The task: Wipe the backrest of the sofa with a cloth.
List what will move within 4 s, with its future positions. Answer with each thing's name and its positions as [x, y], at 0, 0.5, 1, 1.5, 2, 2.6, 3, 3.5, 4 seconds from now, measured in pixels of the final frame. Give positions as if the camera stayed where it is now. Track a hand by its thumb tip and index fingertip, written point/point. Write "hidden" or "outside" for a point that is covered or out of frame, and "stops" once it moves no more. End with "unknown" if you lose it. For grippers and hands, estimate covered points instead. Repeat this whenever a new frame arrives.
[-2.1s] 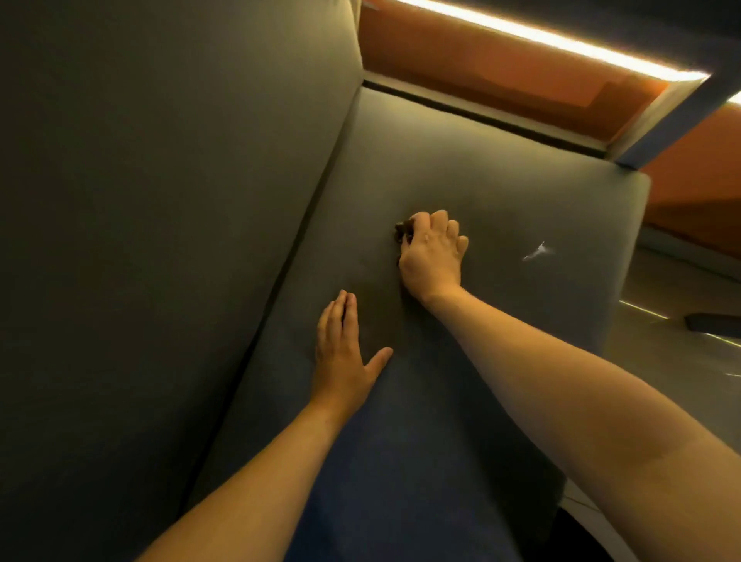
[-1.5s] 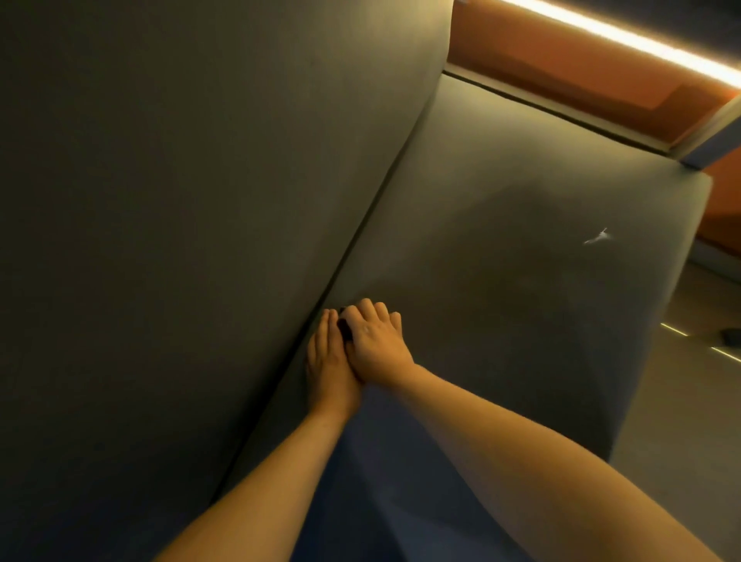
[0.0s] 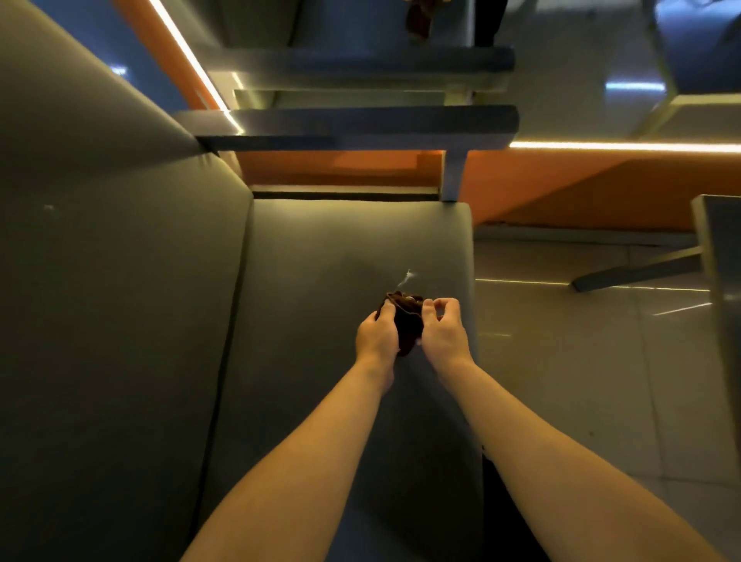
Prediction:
dark brown cloth: [405, 319] [428, 304] [391, 289] [479, 251] [418, 268] [441, 257] [412, 284] [456, 281] [470, 275]
left hand: [388, 304]/[401, 307] [418, 303]/[431, 299] [364, 288]/[355, 264] [402, 305]/[375, 267] [398, 309]/[370, 268] [399, 307]/[379, 265] [401, 309]/[380, 269] [424, 328]/[404, 285] [416, 329]/[380, 285]
right hand: [431, 301]/[429, 303] [423, 311]/[422, 285] [374, 311]/[369, 283] [479, 267]/[476, 253] [422, 280]/[413, 264] [443, 271]/[436, 253] [402, 284]/[392, 269] [456, 292]/[454, 272] [472, 287]/[469, 268]

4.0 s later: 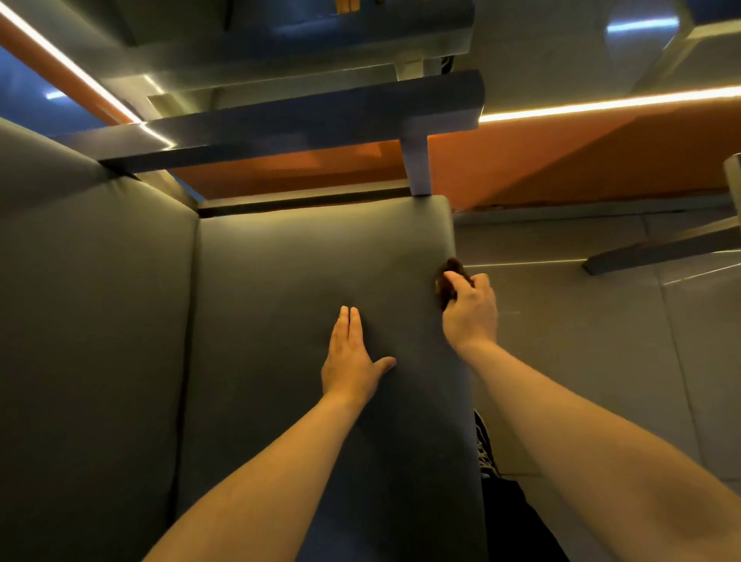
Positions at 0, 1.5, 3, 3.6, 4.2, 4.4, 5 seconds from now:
dark brown cloth: [453, 282] [464, 323] [317, 267] [220, 245] [333, 217] [379, 223] [462, 305]
left hand: [393, 355]/[347, 306] [446, 305]/[423, 271] [312, 262]/[311, 253] [236, 252]/[219, 234] [340, 231]/[337, 211] [389, 240]/[383, 215] [465, 328]/[471, 305]
right hand: [457, 297]/[452, 273] [459, 333]/[463, 317] [314, 259]/[299, 259] [321, 261]/[324, 236] [355, 254]/[345, 240] [442, 258]/[439, 234] [469, 316]/[460, 309]

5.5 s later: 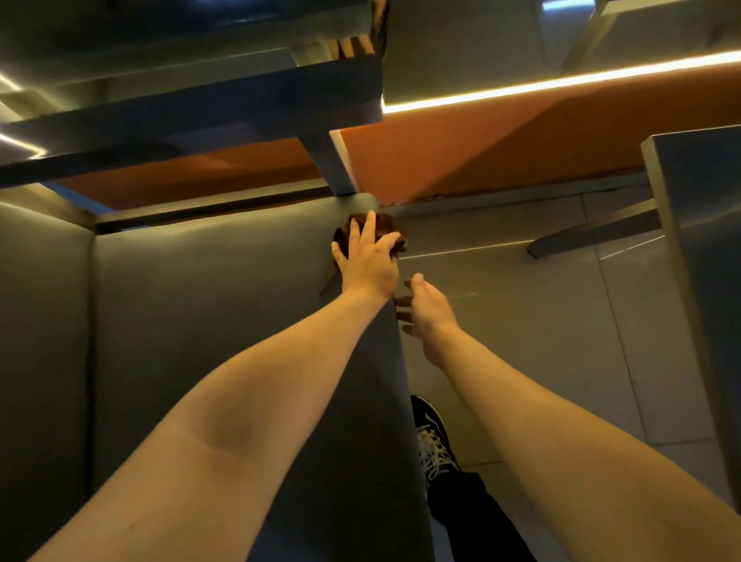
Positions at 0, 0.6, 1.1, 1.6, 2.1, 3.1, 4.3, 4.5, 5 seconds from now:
dark brown cloth: [369, 236] [368, 350] [294, 301] [303, 344] [286, 281] [132, 288] outside outside outside
left hand: [388, 252]/[399, 233] [397, 391]/[394, 350] [297, 340]/[295, 309] [302, 371]/[297, 349] [245, 321]/[229, 293] [169, 355]/[115, 336] outside outside outside
right hand: [416, 274]/[401, 282] [383, 327]/[382, 322] [335, 321]/[344, 306] [309, 346]/[312, 325] [299, 293]/[294, 275] [145, 287]/[126, 270] outside outside outside

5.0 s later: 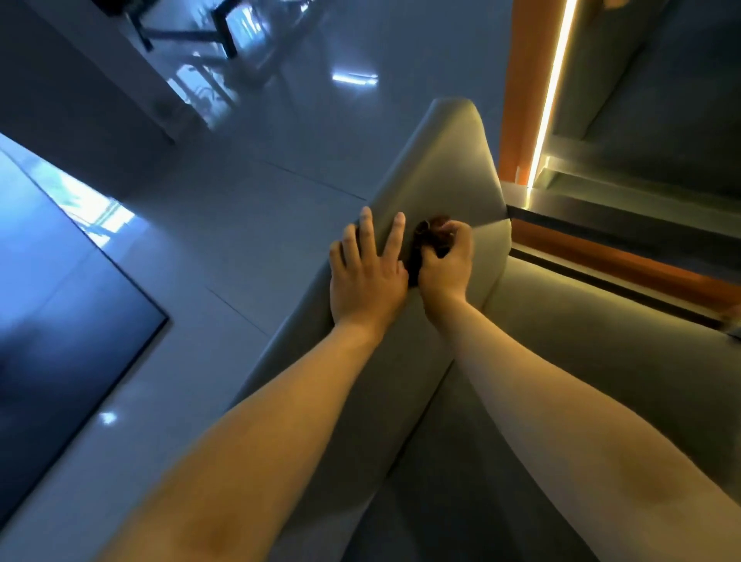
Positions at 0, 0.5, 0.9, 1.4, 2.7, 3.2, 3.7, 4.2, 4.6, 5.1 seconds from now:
dark brown cloth: [430, 243] [424, 244] [429, 265] [436, 292] [437, 290] [452, 169] [451, 169] [472, 151] [501, 203] [498, 275]
left hand: [397, 262]/[390, 216] [401, 263]/[389, 216] [401, 264]/[389, 214] [399, 263]/[389, 216] [395, 261]/[387, 215] [425, 199]/[403, 157] [418, 200]/[412, 153] [428, 199]/[418, 157] [465, 255]/[471, 210] [466, 269]/[473, 230]
right hand: [426, 246]/[436, 229] [425, 233]/[435, 223] [431, 249]/[441, 241] [442, 284]/[452, 272] [443, 285]/[455, 272] [446, 165]/[449, 149] [434, 182]/[435, 157] [459, 156]/[467, 133] [489, 203]/[502, 188] [498, 267]/[493, 263]

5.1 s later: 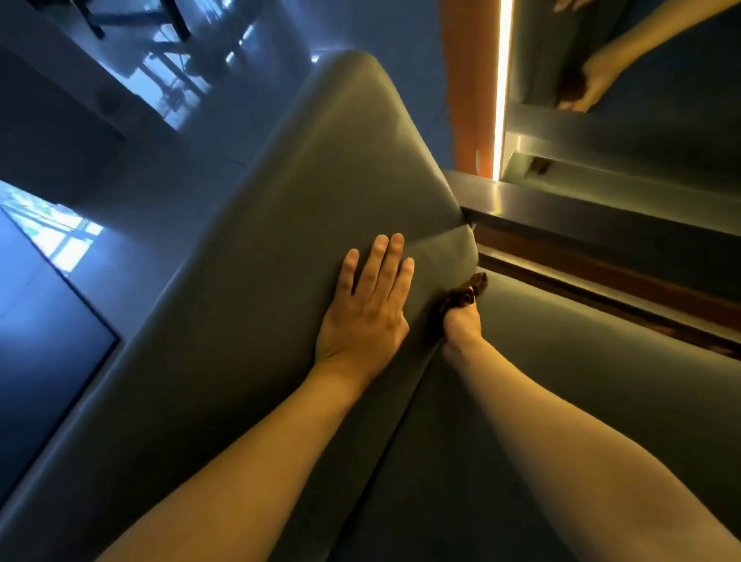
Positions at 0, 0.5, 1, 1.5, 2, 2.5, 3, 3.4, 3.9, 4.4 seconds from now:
dark brown cloth: [460, 299] [385, 299] [110, 482] outside hidden hidden hidden hidden hidden hidden
left hand: [401, 307]/[406, 252] [309, 380]/[312, 322] outside/[114, 483] outside unknown
right hand: [459, 290]/[454, 281] [342, 313]/[373, 276] [95, 554]/[96, 463] outside unknown

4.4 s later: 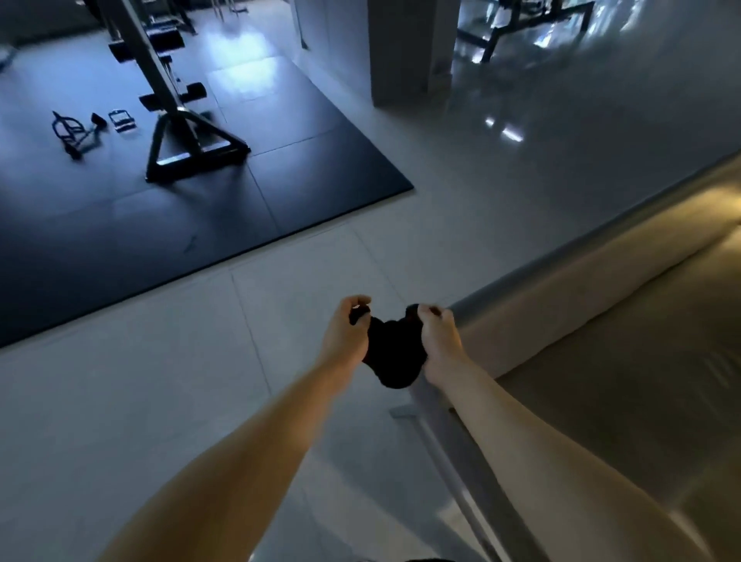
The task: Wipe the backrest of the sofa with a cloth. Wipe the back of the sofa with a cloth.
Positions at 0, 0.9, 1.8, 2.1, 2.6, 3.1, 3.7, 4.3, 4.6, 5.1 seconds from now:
dark brown cloth: [394, 346] [443, 181] [512, 157] [481, 199] [449, 272] [470, 291] [465, 303] [452, 304] [430, 324] [429, 324]
left hand: [364, 315]/[371, 299] [440, 174]/[441, 182] [520, 154]/[525, 158] [494, 198]/[498, 202] [491, 268]/[508, 264] [495, 294]/[513, 275] [494, 294]/[513, 274] [466, 302]/[478, 286] [468, 312]/[482, 294] [469, 311]/[483, 295]
right hand: [417, 306]/[420, 308] [457, 168]/[452, 166] [515, 151]/[526, 155] [483, 201]/[489, 199] [444, 275]/[440, 276] [475, 290]/[470, 292] [462, 303]/[459, 302] [445, 305]/[446, 302] [425, 321]/[419, 326] [415, 321]/[408, 326]

